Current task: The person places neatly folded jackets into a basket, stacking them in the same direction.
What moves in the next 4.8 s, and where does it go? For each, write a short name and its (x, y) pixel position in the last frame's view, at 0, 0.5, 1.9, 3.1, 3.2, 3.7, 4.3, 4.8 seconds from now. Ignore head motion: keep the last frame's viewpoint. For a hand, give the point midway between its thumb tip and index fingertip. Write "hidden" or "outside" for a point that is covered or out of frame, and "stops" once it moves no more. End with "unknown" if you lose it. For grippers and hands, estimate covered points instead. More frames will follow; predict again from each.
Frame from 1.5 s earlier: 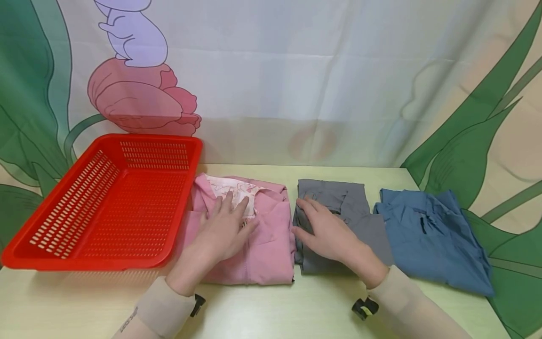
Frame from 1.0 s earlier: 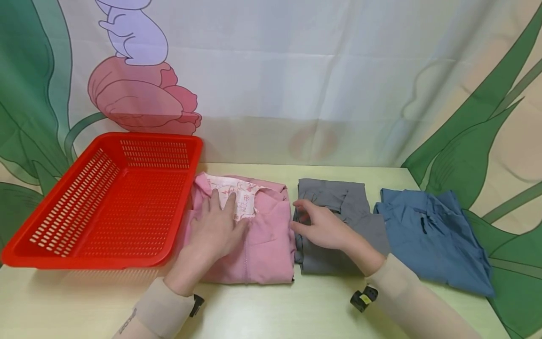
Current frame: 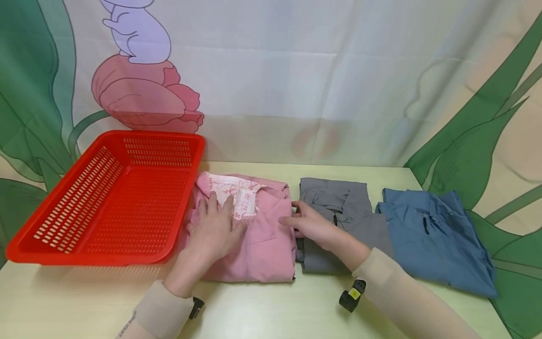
folded pink jacket: (244, 228) (242, 229) (264, 224) (267, 226) stops
right hand: (277, 206) (274, 210) (295, 195) (295, 200) stops

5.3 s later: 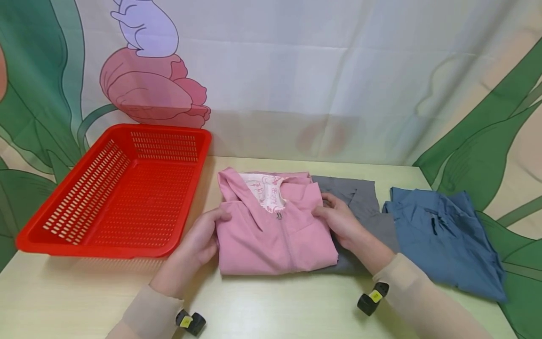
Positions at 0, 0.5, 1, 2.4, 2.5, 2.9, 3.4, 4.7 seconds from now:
folded pink jacket: (276, 223) (280, 224) (281, 223) (247, 213) (240, 212) (226, 210) (217, 202) (152, 199)
left hand: (233, 206) (235, 205) (235, 202) (204, 188) (198, 187) (185, 184) (173, 176) unknown
right hand: (302, 200) (305, 199) (305, 197) (284, 183) (279, 182) (266, 179) (262, 171) (211, 172)

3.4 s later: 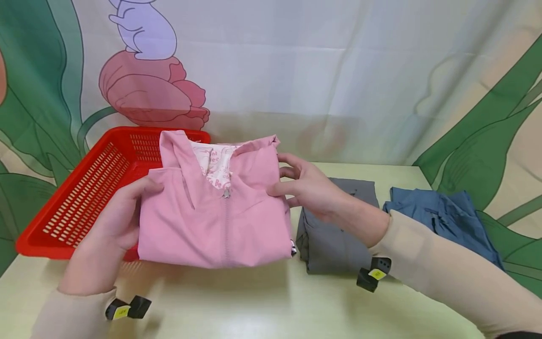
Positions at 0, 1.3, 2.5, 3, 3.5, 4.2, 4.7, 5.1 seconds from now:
folded pink jacket: (216, 204) (152, 201) (122, 189) (125, 194) (131, 199) stops
right hand: (261, 173) (210, 174) (186, 172) (181, 181) (179, 206) (237, 227) (274, 212) (296, 205)

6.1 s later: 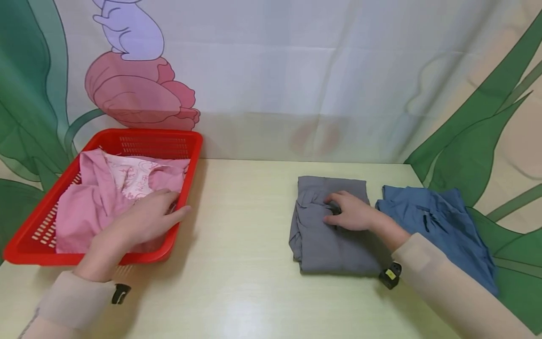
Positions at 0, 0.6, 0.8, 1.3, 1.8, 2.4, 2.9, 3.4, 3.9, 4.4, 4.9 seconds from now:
folded gray jacket: (340, 226) (331, 228) (331, 229) (329, 229) (308, 229) (272, 229) (270, 228) (272, 229) (278, 233) (279, 240) (279, 238)
left hand: (192, 206) (192, 201) (193, 197) (221, 203) (237, 221) (237, 217) (234, 211) (236, 207) (239, 211) (241, 214) (244, 209)
right hand: (312, 205) (308, 205) (319, 200) (328, 207) (313, 207) (291, 208) (303, 208) (301, 211) (300, 214) stops

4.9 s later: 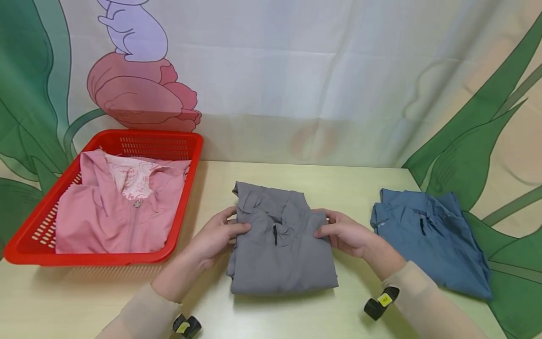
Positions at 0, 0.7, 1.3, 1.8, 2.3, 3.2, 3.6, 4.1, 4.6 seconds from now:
folded gray jacket: (279, 240) (275, 236) (263, 233) (258, 232) (250, 227) (223, 220) (205, 217) (195, 217) (191, 212)
left hand: (245, 211) (243, 204) (233, 200) (228, 198) (220, 195) (198, 189) (181, 187) (171, 188) (169, 192)
right hand: (300, 219) (297, 216) (287, 210) (281, 208) (277, 202) (252, 194) (238, 194) (230, 196) (227, 189)

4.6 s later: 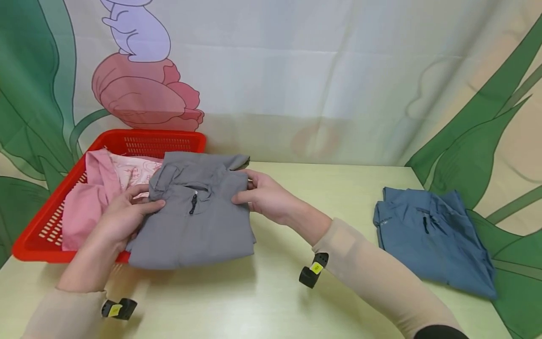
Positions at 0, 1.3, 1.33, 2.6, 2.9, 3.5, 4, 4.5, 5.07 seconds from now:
folded gray jacket: (194, 210) (148, 196) (145, 197) (134, 199) (129, 199) stops
left hand: (172, 191) (124, 173) (122, 174) (125, 185) (149, 185) (179, 200) (180, 200) (185, 194) (192, 192)
right hand: (229, 188) (205, 181) (204, 183) (225, 212) (238, 213) (249, 213) (262, 210) (276, 210) (294, 200)

